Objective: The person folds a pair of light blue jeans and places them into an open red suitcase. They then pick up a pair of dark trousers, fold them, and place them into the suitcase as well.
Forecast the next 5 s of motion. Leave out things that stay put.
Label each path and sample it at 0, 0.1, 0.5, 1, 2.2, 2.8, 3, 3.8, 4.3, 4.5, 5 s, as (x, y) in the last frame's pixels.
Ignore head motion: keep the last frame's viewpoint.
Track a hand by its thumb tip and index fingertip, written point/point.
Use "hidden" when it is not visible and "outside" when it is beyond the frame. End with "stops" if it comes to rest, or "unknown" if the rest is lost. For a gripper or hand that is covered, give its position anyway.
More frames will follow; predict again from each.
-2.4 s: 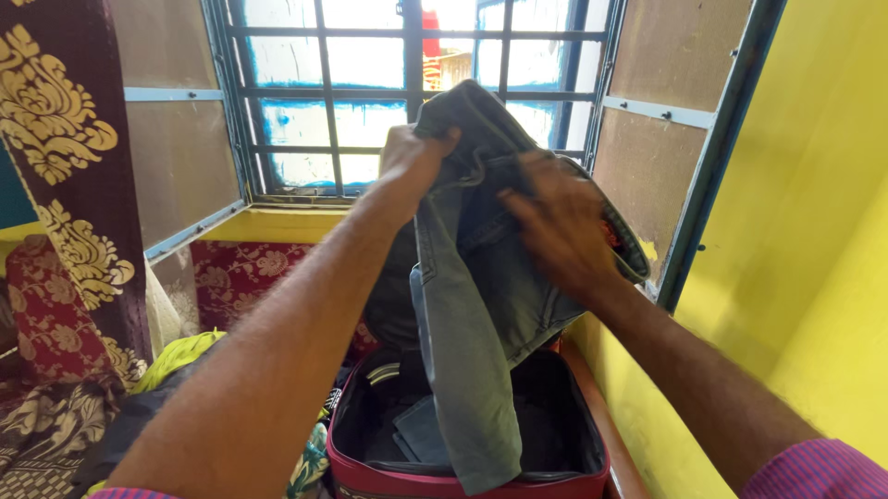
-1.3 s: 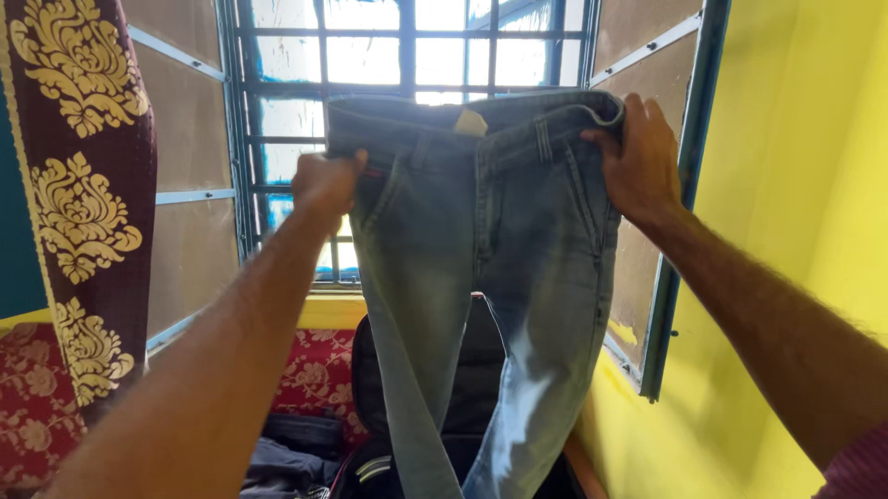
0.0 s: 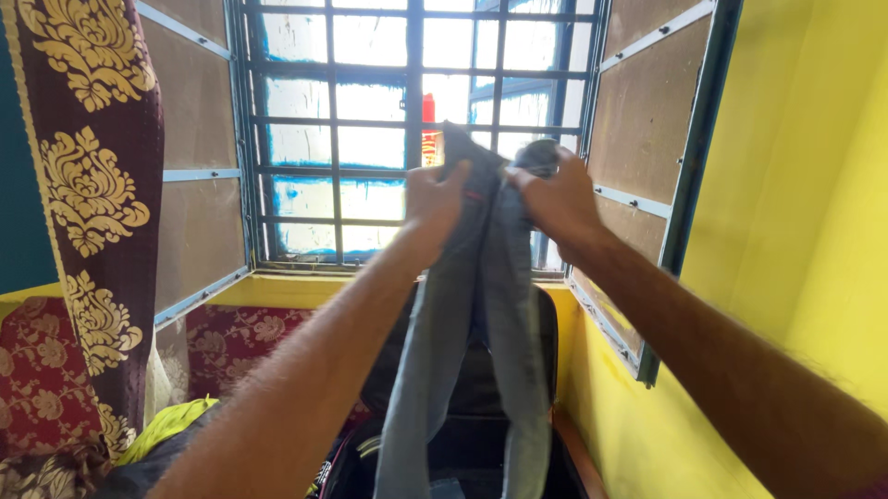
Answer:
light blue jeans: (479, 312) (481, 323) (475, 340) (492, 313) (515, 263) (460, 307) (459, 331) (466, 349) (487, 320) (496, 323) (496, 324)
left hand: (464, 164)/(458, 181) (480, 159)/(481, 183) (468, 175)/(471, 176) (464, 149)/(453, 141) (444, 279)/(423, 263) (396, 252)/(385, 243) (445, 235)/(438, 234) (444, 311)/(424, 281) (414, 311)/(403, 290) (412, 322)/(426, 311) (407, 268)/(426, 267)
right hand: (508, 174)/(517, 166) (490, 161)/(513, 158) (483, 192)/(476, 155) (518, 118)/(525, 121) (588, 18)/(621, 16) (637, 231)/(656, 200) (580, 297)/(576, 243) (488, 290)/(496, 270) (536, 238)/(541, 228) (544, 226)/(549, 216) (597, 266)/(558, 254)

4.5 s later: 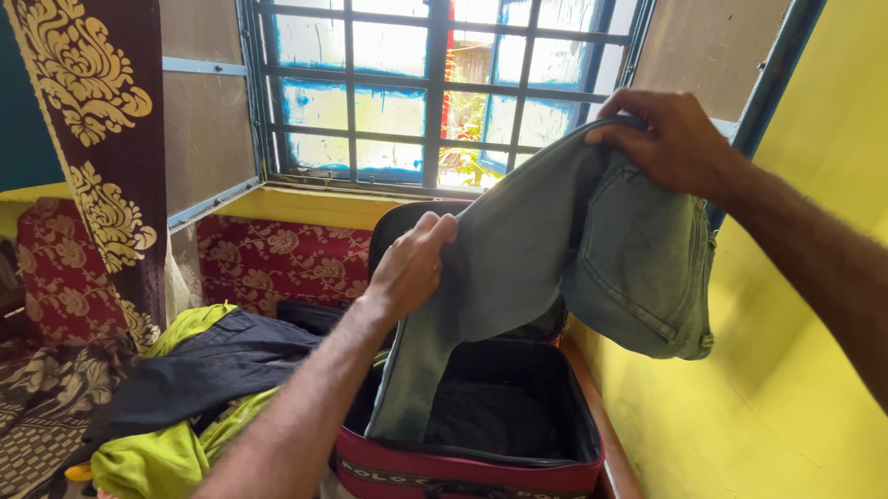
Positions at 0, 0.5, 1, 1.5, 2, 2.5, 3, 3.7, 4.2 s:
light blue jeans: (527, 249) (526, 250) (473, 283) (466, 315) (409, 363) (352, 434) (332, 490) outside (323, 488)
left hand: (433, 244)/(449, 233) (430, 184)/(452, 183) (502, 197)/(494, 152) (356, 299)/(347, 269) (285, 317)/(294, 305) (185, 349)/(187, 345) (172, 428)/(175, 421) (222, 454)/(185, 433) (234, 440)/(210, 426)
right hand: (595, 139)/(600, 128) (646, 191)/(601, 176) (538, 265)/(528, 243) (551, 335)/(553, 322) (544, 421)/(534, 398) (531, 471)/(500, 445) outside/(494, 478) outside/(512, 491) outside

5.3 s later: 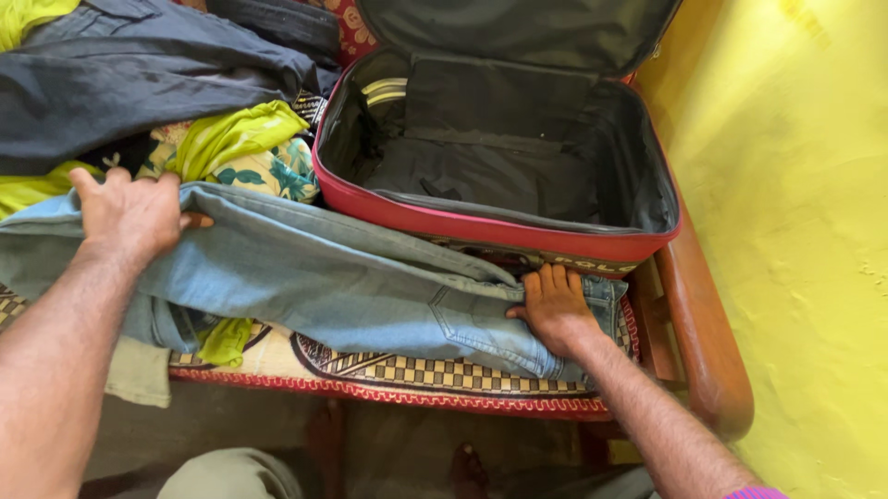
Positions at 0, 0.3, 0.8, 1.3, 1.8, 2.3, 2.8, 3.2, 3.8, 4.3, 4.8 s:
light blue jeans: (319, 277) (320, 277) (325, 277) (338, 316) (330, 315) (322, 309) (317, 328) (313, 320) stops
left hand: (204, 222)/(164, 197) (206, 221)/(169, 196) (198, 208)/(175, 194) (189, 226)/(158, 207) (299, 233)/(305, 236) (407, 306)/(420, 281) (334, 316)/(343, 277) (320, 301)/(321, 253) (322, 285)/(319, 239) stops
right hand: (506, 313)/(532, 285) (518, 310)/(532, 276) (573, 305)/(599, 300) (586, 309)/(636, 286) (506, 328)/(522, 304) (438, 348)/(447, 303) (373, 342)/(379, 292) (364, 329)/(368, 281) (359, 329)/(364, 280) stops

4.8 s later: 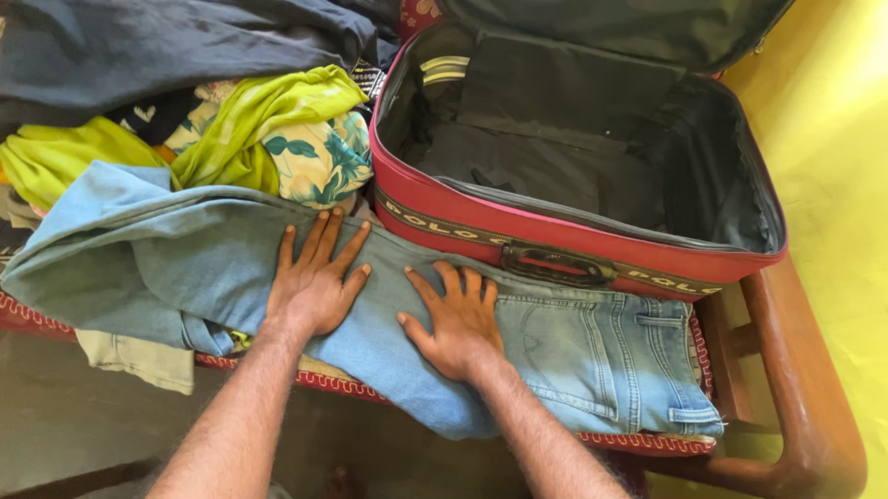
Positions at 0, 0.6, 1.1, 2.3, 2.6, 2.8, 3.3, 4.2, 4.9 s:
light blue jeans: (354, 308) (362, 302) (365, 307) (349, 299) (344, 287) (340, 288) (322, 280) (326, 287) (326, 292)
left hand: (366, 273)/(365, 222) (369, 267)/(365, 217) (361, 271)/(359, 225) (120, 272)/(87, 205) (56, 220)/(66, 211) (29, 160)/(30, 128) (20, 175)/outside (96, 208)/(134, 251) (18, 198)/(18, 201)
right hand: (401, 323)/(409, 272) (401, 305)/(407, 260) (402, 304)/(405, 260) (405, 299)/(408, 259) (403, 302)/(407, 260) (402, 303)/(406, 261) (403, 296)/(406, 254) (403, 300)/(407, 259) (407, 302)/(409, 262)

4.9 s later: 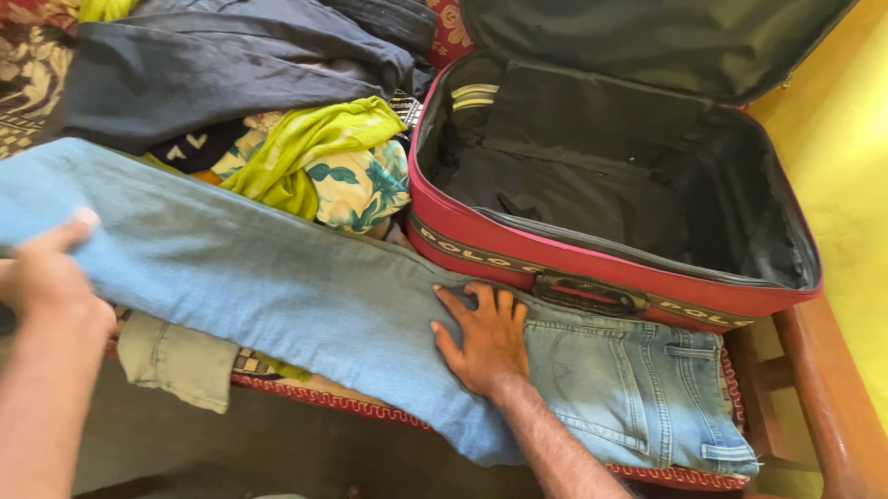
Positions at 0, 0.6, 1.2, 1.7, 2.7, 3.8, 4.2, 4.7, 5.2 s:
light blue jeans: (354, 316) (370, 319) (365, 313) (360, 319) (383, 323) (402, 329) (370, 327) (332, 315) (316, 293)
left hand: (67, 215)/(65, 217) (400, 314)/(402, 273) (513, 296)/(428, 240) (487, 297)/(410, 240) (549, 360)/(560, 324) (546, 355)/(562, 324) (532, 365)/(545, 328) (193, 282)/(187, 297) outside
right hand: (435, 330)/(438, 290) (434, 331)/(438, 290) (660, 306)/(775, 306) (679, 313)/(781, 301) (552, 372)/(572, 344) (570, 376)/(627, 339) (565, 369)/(621, 340) (387, 347)/(399, 294) (389, 342)/(404, 291)

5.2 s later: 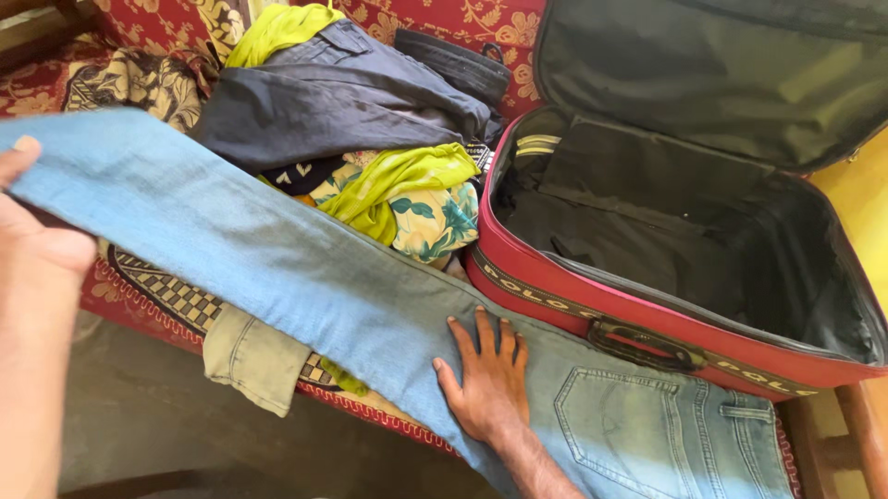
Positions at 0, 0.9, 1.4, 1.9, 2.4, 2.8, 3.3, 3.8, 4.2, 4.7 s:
light blue jeans: (375, 312) (362, 312) (363, 307) (372, 313) (383, 313) (385, 318) (382, 317) (470, 375) (459, 371) (402, 314)
left hand: (60, 166)/(49, 180) (8, 128)/(17, 155) outside/(16, 197) (151, 210)/(170, 221) (86, 203)/(0, 210) (144, 228)/(177, 242) (231, 206)/(219, 179) (329, 331)/(368, 282) (423, 321)/(397, 287) (33, 118)/(11, 93)
right hand: (437, 366)/(455, 319) (434, 357)/(457, 317) (435, 350)/(459, 312) (438, 350)/(460, 312) (434, 352)/(453, 312) (431, 351)/(451, 312) (434, 352)/(454, 312) (453, 319)/(468, 303) (421, 289)/(424, 279) (345, 350)/(350, 296)

